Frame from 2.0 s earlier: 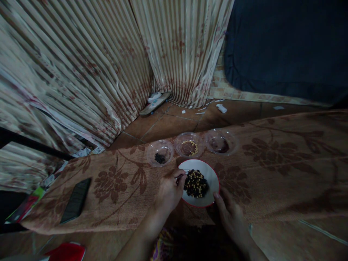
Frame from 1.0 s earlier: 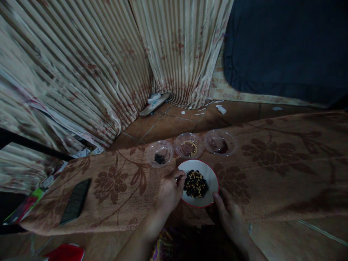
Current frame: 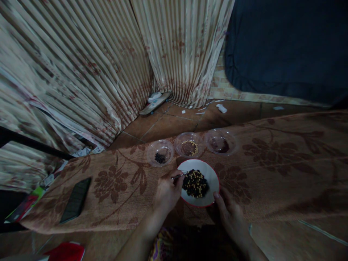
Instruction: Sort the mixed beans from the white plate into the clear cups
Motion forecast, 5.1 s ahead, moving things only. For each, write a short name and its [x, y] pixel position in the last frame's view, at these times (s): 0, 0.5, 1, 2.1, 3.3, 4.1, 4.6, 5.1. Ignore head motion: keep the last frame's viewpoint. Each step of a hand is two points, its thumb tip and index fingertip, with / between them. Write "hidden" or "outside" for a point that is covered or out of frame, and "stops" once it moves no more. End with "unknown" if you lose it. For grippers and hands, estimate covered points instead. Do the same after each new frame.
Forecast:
small metal tweezers: [180, 175] [180, 174] [175, 160] [182, 173] [188, 174] stops
left hand: [183, 177]/[185, 176] [182, 176]/[185, 175] [180, 160]/[183, 160] [187, 175]/[190, 174] [191, 174]/[195, 174] stops

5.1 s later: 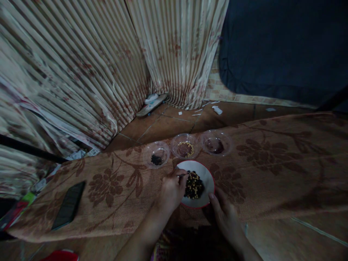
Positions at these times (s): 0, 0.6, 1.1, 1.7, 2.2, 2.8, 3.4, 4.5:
small metal tweezers: [183, 175] [178, 172] [173, 147] [179, 171] [179, 173] [180, 174] [179, 175] [139, 166]
left hand: [186, 175]/[190, 176] [182, 172]/[185, 174] [175, 148]/[178, 150] [183, 172]/[185, 171] [184, 173]/[186, 173] [183, 175]/[186, 175] [183, 174]/[186, 175] [142, 165]/[143, 164]

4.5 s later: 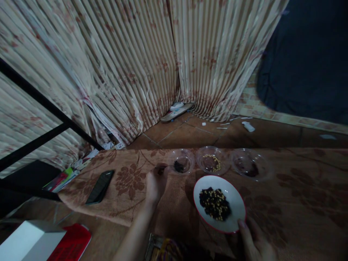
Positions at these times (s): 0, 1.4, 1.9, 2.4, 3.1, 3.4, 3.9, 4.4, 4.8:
small metal tweezers: [165, 167] [209, 189] [211, 193] [212, 193] [211, 193] [210, 191] [211, 192] [210, 191] [208, 190]
left hand: [168, 168]/[168, 167] [214, 191]/[216, 190] [217, 194]/[221, 194] [217, 194]/[221, 195] [217, 193]/[221, 195] [215, 192]/[219, 193] [217, 193]/[220, 193] [216, 192]/[219, 193] [213, 191]/[215, 191]
right hand: [238, 222]/[237, 216] [237, 220]/[234, 209] stops

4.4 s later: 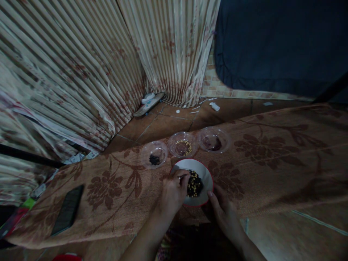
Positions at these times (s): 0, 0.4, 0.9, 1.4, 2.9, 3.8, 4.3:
small metal tweezers: [183, 176] [181, 175] [180, 175] [181, 175] [174, 175] [181, 174] [181, 175]
left hand: [188, 175]/[191, 175] [185, 175]/[187, 174] [185, 175]/[187, 173] [185, 174]/[187, 174] [176, 176]/[177, 175] [184, 175]/[186, 173] [185, 175]/[187, 174]

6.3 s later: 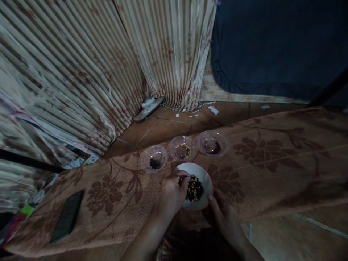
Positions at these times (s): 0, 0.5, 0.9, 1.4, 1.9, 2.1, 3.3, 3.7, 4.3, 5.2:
small metal tweezers: [183, 177] [184, 177] [184, 178] [184, 177] [176, 169] [178, 173] [182, 176] [172, 160] [177, 174] [182, 180]
left hand: [187, 177]/[191, 177] [189, 178]/[193, 178] [188, 177]/[192, 178] [188, 178]/[191, 178] [180, 170]/[183, 172] [182, 173]/[185, 174] [186, 176]/[189, 177] [176, 160]/[177, 161] [181, 173]/[183, 172] [187, 180]/[190, 178]

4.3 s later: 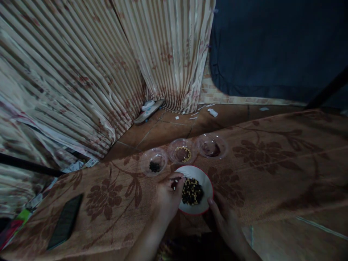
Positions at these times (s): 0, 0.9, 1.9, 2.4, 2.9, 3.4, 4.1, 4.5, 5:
small metal tweezers: [177, 178] [182, 185] [183, 184] [183, 184] [183, 183] [183, 184] [169, 159] [177, 179] [186, 183]
left hand: [181, 177]/[183, 176] [188, 184]/[190, 183] [188, 184]/[191, 184] [187, 184]/[190, 183] [187, 184]/[190, 183] [187, 183]/[190, 183] [173, 159]/[176, 161] [183, 179]/[186, 179] [190, 184]/[194, 184]

